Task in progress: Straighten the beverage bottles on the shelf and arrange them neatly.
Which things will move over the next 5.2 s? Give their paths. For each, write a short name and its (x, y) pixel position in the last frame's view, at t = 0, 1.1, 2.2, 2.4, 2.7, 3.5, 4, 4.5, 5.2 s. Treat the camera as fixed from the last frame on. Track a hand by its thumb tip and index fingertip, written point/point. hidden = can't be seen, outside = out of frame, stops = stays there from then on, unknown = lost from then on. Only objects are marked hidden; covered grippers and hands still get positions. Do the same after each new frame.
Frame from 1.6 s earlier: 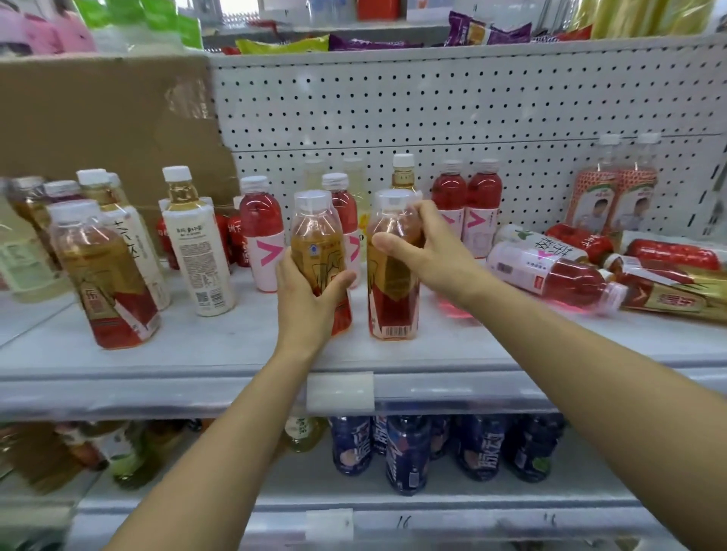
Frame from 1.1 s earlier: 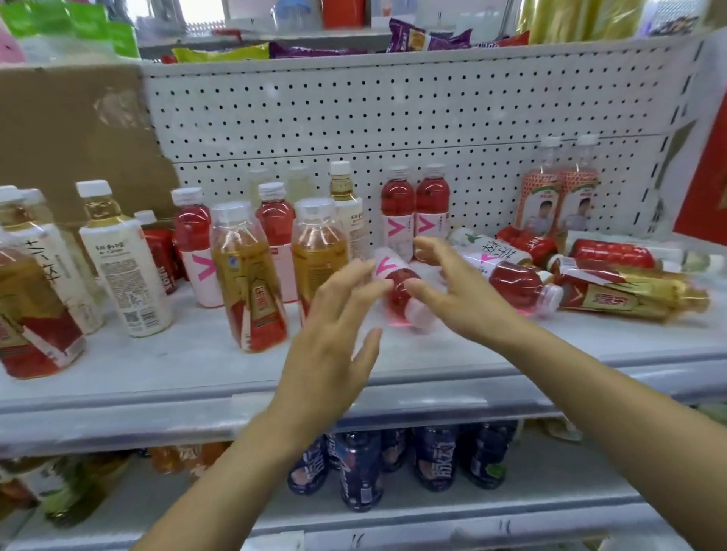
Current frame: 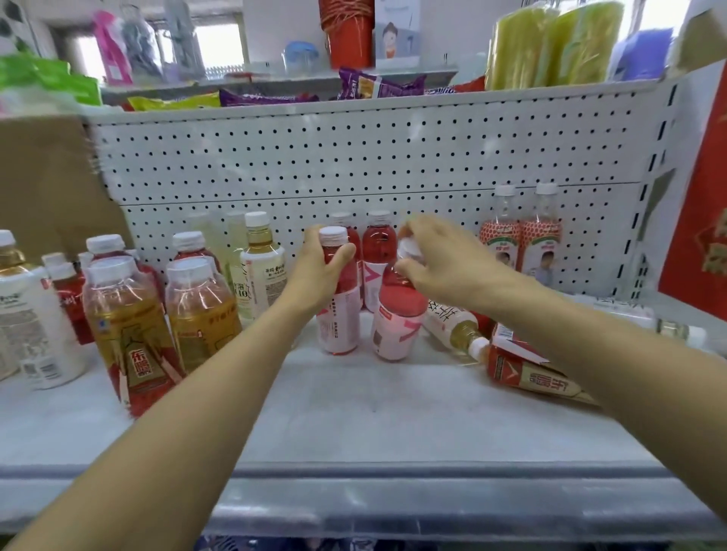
gold and red energy drink bottle: (545, 373) (585, 375) (585, 377) (585, 377) (587, 377) (452, 320) (441, 317) stops
pink vitamin water bottle: (400, 304) (389, 289) stops
white-label tea bottle: (452, 325) (440, 300) (440, 266) (437, 253) stops
small red juice bottle: (482, 300) (482, 300) (484, 294) (488, 292) stops
small red juice bottle: (573, 322) (573, 322) (573, 322) (573, 322) (573, 322) (580, 331) (567, 357) (553, 341) (548, 337)
white-label tea bottle: (630, 318) (630, 318) (630, 318) (630, 318) (630, 318) (630, 318) (630, 318) (630, 318) (663, 295)
left hand: (350, 244)/(333, 234) (465, 324)/(473, 299) (455, 249)/(457, 207) (534, 313)/(519, 275) (577, 397)/(557, 318) (497, 358)/(456, 317) (479, 353)/(410, 279) (567, 372)/(531, 290) (583, 360)/(524, 290)
right hand: (396, 257)/(400, 236) (518, 342)/(528, 342) (474, 263)/(482, 258) (493, 272)/(495, 246) (587, 353)/(584, 346) (597, 357)/(611, 328) (581, 331)/(594, 321) (577, 263)/(553, 284) (676, 268)/(699, 265)

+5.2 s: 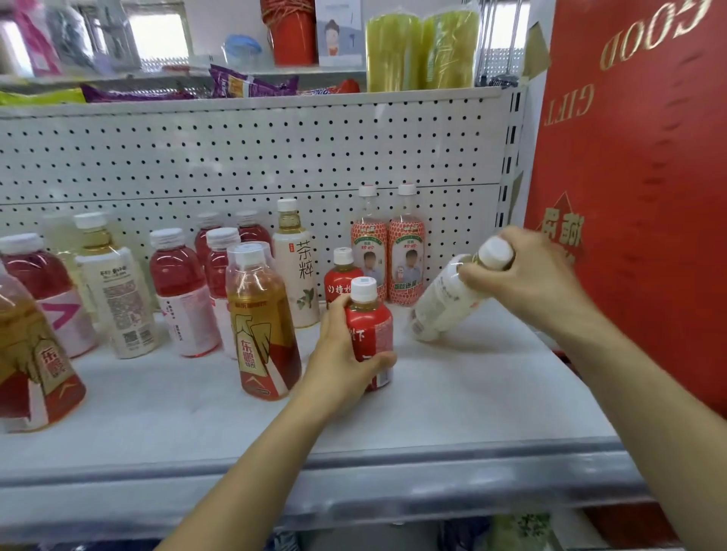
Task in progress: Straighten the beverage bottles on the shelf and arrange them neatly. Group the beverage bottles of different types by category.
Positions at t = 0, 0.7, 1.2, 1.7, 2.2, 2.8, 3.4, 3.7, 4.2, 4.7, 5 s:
small red juice bottle: (342, 282) (349, 288) (354, 304) (371, 340) (348, 343) (40, 487) outside outside outside outside outside
small red juice bottle: (368, 334) (397, 323) (406, 329) (445, 337) (424, 342) (134, 469) outside outside outside outside outside
white-label tea bottle: (457, 292) (440, 263) (440, 263) (440, 263) (440, 263) (440, 263) hidden hidden hidden hidden hidden
left hand: (395, 355)/(353, 289) (357, 303)/(339, 256) (364, 254)/(361, 267) (406, 371)/(365, 294) (388, 355)/(328, 285) outside outside outside outside outside outside
right hand: (464, 267)/(484, 264) (447, 211)/(470, 195) (388, 288)/(388, 280) (421, 362)/(444, 284) (399, 356)/(417, 286) (41, 513)/(106, 381) outside outside outside outside outside

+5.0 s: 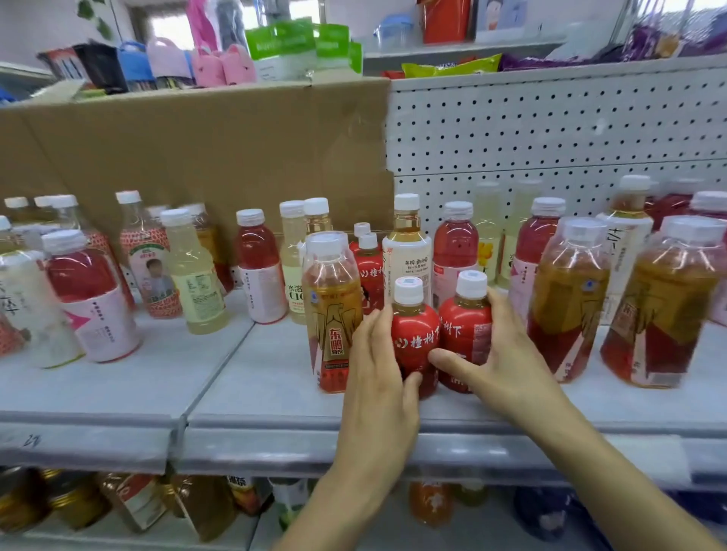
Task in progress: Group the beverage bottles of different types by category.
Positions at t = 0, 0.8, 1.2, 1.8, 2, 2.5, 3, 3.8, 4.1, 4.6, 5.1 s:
gold and red energy drink bottle: (568, 299) (565, 300) (559, 306) (574, 309) (526, 364) (304, 422) outside (117, 308) (132, 296) (121, 287) (121, 287)
gold and red energy drink bottle: (333, 312) (334, 309) (330, 316) (313, 335) (332, 396) (156, 471) outside outside outside (89, 315) (109, 317)
small red juice bottle: (413, 337) (393, 330) stops
left hand: (422, 370)/(393, 298) (369, 321)/(315, 281) (376, 341)/(318, 292) (353, 337)/(262, 284) (363, 403)/(273, 330) (175, 479)/(105, 392) outside outside outside (47, 352)/(40, 297) outside
right hand: (426, 354)/(473, 282) (530, 311)/(609, 264) (523, 334)/(577, 292) (543, 338)/(580, 295) (499, 401)/(530, 328) (258, 468)/(306, 376) outside/(1, 386) (86, 326)/(130, 286) (101, 308)/(162, 274) (45, 318)/(85, 274) (37, 289)/(119, 254)

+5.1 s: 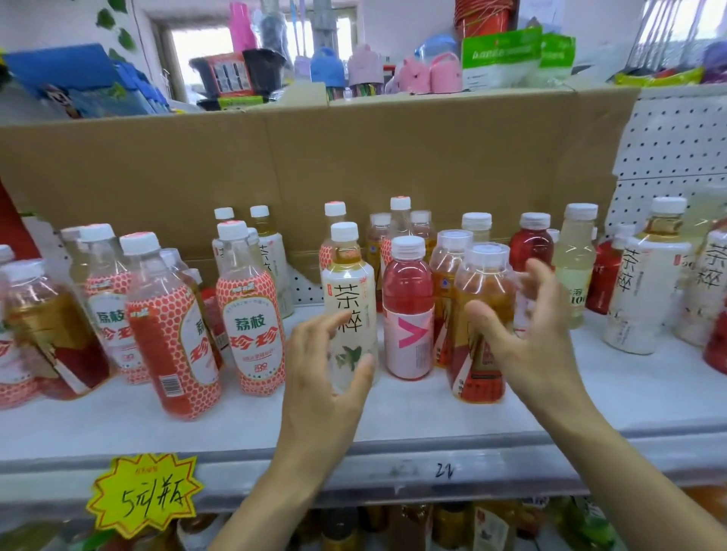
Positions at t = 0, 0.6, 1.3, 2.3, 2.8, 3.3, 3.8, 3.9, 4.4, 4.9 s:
pink lychee soda bottle: (251, 310) (251, 310) (238, 336) (223, 338) (356, 412) outside outside outside outside outside
pink lychee soda bottle with portrait label: (332, 244) (332, 244) (279, 309) (285, 324) (444, 395) outside outside outside outside outside
left hand: (369, 355)/(351, 311) (255, 233)/(221, 200) (226, 250)/(231, 246) (254, 371)/(163, 308) (398, 454)/(306, 346) outside outside outside outside outside
right hand: (465, 299)/(519, 258) (321, 186)/(317, 172) (264, 239)/(259, 232) (261, 377)/(289, 332) (421, 440)/(453, 361) outside outside outside outside outside

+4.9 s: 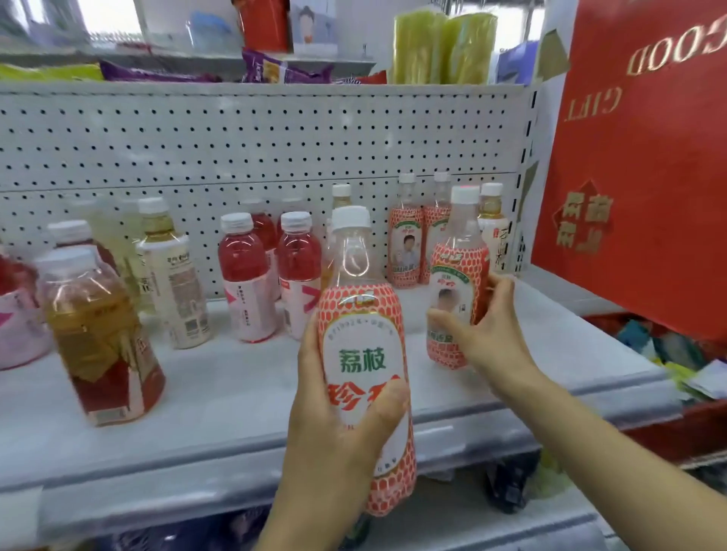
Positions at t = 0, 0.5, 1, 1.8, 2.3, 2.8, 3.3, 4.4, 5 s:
white-label tea bottle: (340, 204) (340, 204) (340, 204) (340, 204) (340, 204) (359, 246) (393, 288) outside hidden
white-label tea bottle: (491, 233) (491, 233) (484, 251) (473, 278) (443, 280) (446, 280) (451, 283) outside hidden
pink lychee soda bottle: (363, 361) (447, 311) (424, 250) (431, 230) (431, 230) (431, 230) (431, 230) (431, 230) hidden
pink lychee soda bottle with portrait label: (457, 281) (439, 224) (441, 218) hidden hidden hidden hidden hidden hidden
left hand: (414, 390)/(332, 301) (484, 322)/(418, 264) (460, 275)/(404, 241) (382, 289)/(349, 217) (383, 283)/(358, 215) (381, 265)/(345, 260) (417, 316)/(355, 254) outside unknown
right hand: (428, 310)/(470, 275) (438, 241)/(439, 262) (463, 264)/(494, 234) (443, 295)/(473, 260) (409, 301)/(448, 270) (414, 303)/(450, 270) (421, 316)/(451, 260) outside/(34, 484) unknown

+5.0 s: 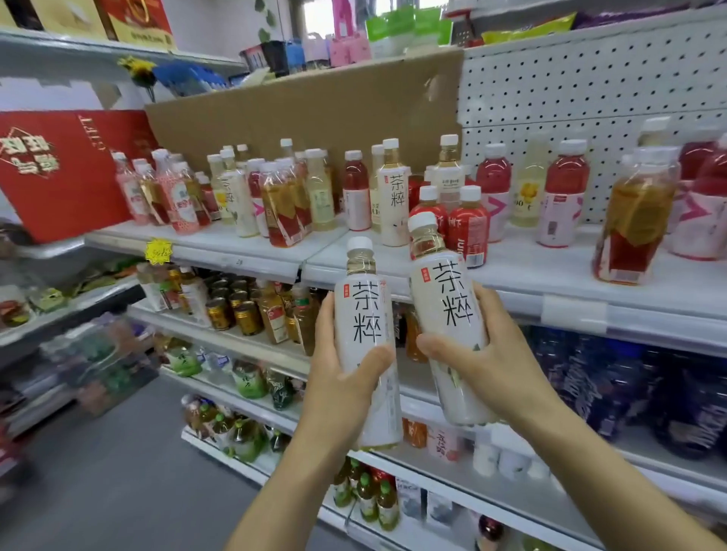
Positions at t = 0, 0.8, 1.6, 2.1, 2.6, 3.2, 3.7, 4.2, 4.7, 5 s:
white-label tea bottle: (367, 343) (162, 234) (90, 199) (127, 188) (147, 195) (130, 188) stops
white-label tea bottle: (452, 320) (188, 208) (105, 177) (160, 183) (167, 178) (149, 176) (176, 188) (204, 190) (221, 185) (217, 182)
pale yellow C100 lemon drink bottle: hidden (223, 190) (223, 190) (223, 190) (223, 190) (227, 193) (231, 196) (213, 203) stops
left hand: (386, 345)/(344, 283) (175, 231)/(144, 207) (107, 200)/(85, 181) (145, 199)/(125, 180) (164, 210)/(145, 185) (136, 180)/(116, 149) (174, 152)/(188, 139) (205, 163)/(212, 159) (223, 159)/(228, 157) (217, 156)/(229, 152)
right hand: (418, 340)/(450, 280) (197, 232)/(216, 206) (147, 197)/(173, 188) (194, 207)/(208, 192) (203, 196)/(216, 191) (201, 142)/(202, 129) (204, 165)/(207, 161) (188, 171)/(189, 165) (227, 169)/(226, 169) (224, 163)/(222, 162)

